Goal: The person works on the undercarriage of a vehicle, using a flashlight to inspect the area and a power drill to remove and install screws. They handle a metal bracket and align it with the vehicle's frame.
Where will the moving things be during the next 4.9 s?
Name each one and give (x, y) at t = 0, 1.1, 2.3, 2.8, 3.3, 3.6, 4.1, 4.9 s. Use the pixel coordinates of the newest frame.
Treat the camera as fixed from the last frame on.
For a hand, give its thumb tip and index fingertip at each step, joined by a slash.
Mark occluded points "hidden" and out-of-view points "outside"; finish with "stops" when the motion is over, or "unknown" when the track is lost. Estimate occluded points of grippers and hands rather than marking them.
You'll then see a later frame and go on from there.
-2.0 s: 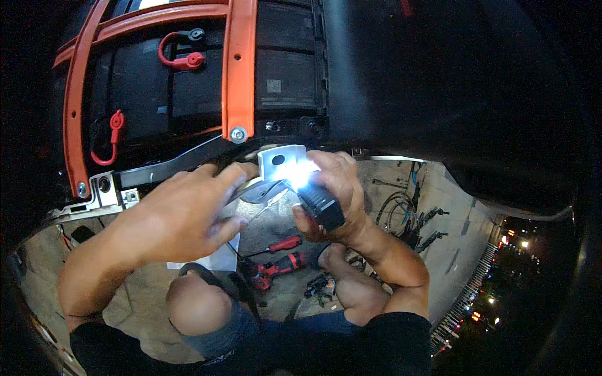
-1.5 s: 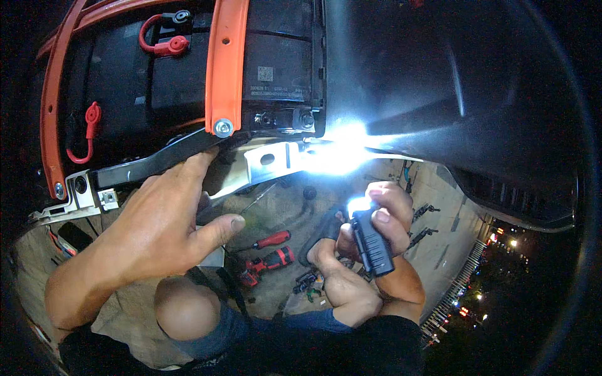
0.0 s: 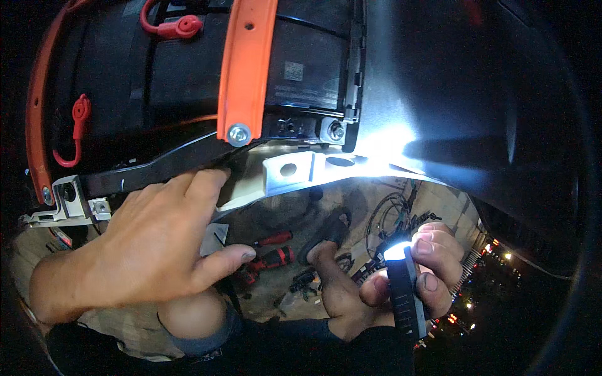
black flashlight: (405, 291) (371, 331) (333, 252) (265, 331) (194, 330) outside (184, 306) (154, 241)
white side panel with mounting bracket: (249, 182) (262, 187) (250, 180) (259, 178) (265, 181) (270, 178) (267, 183) (253, 177)
left hand: (233, 254)/(212, 179) (230, 270)/(221, 213) (241, 250)/(262, 175) (239, 230)/(228, 204) (249, 232)/(238, 203) (245, 233)/(238, 216) (247, 230)/(242, 207) (234, 228)/(232, 212)
right hand: (362, 276)/(423, 285) (332, 310)/(399, 315) (303, 224)/(354, 184) (258, 320)/(258, 317) (214, 325)/(175, 317) outside/(267, 341) (201, 239)/(204, 207) (202, 238)/(148, 117)

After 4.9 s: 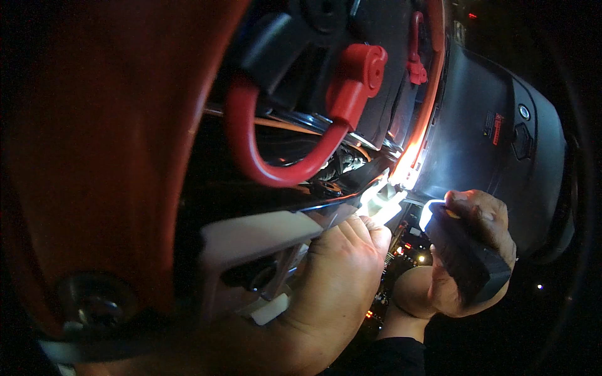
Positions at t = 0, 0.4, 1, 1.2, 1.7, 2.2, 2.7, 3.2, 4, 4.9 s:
black flashlight: (464, 251) (469, 250) (467, 248) (468, 252) (457, 259) (459, 281) (442, 295) (420, 309) (460, 291) (462, 267)
white side panel with mounting bracket: (379, 205) (366, 202) (367, 200) (363, 201) (359, 200) (362, 201) (377, 202) (363, 202) (369, 198) (368, 204)
left hand: (348, 243)/(347, 230) (347, 252)/(344, 231) (347, 244)/(343, 231) (343, 243)/(337, 230) (338, 240)/(336, 223) (327, 239)/(329, 227) (344, 233)/(346, 227) (338, 237)/(341, 231) (341, 226)/(353, 218) (342, 236)/(350, 217)
right hand: (427, 251)/(472, 199) (436, 248)/(481, 206) (443, 250)/(479, 212) (446, 250)/(479, 212) (441, 265)/(467, 226) (439, 275)/(467, 256) (425, 294)/(454, 281) (412, 303)/(426, 297) (449, 281)/(467, 279) (451, 262)/(466, 257)

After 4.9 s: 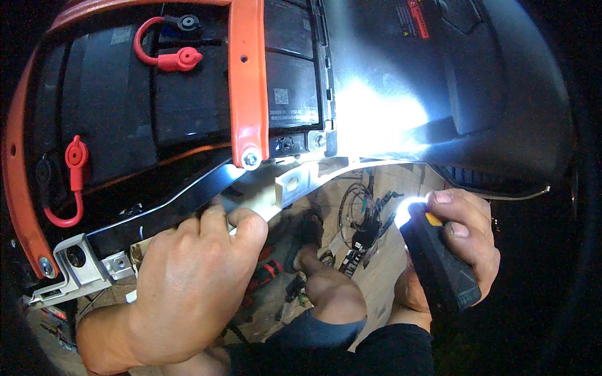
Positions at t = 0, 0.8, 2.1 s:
black flashlight: (437, 258) (416, 271) (395, 292)
white side panel with mounting bracket: (259, 199) (231, 212) (227, 205)
left hand: (232, 245)/(230, 223) (209, 249)/(207, 229) (230, 240)/(222, 219)
right hand: (410, 253)/(443, 236) (386, 267)/(423, 252) (379, 298)/(405, 275)

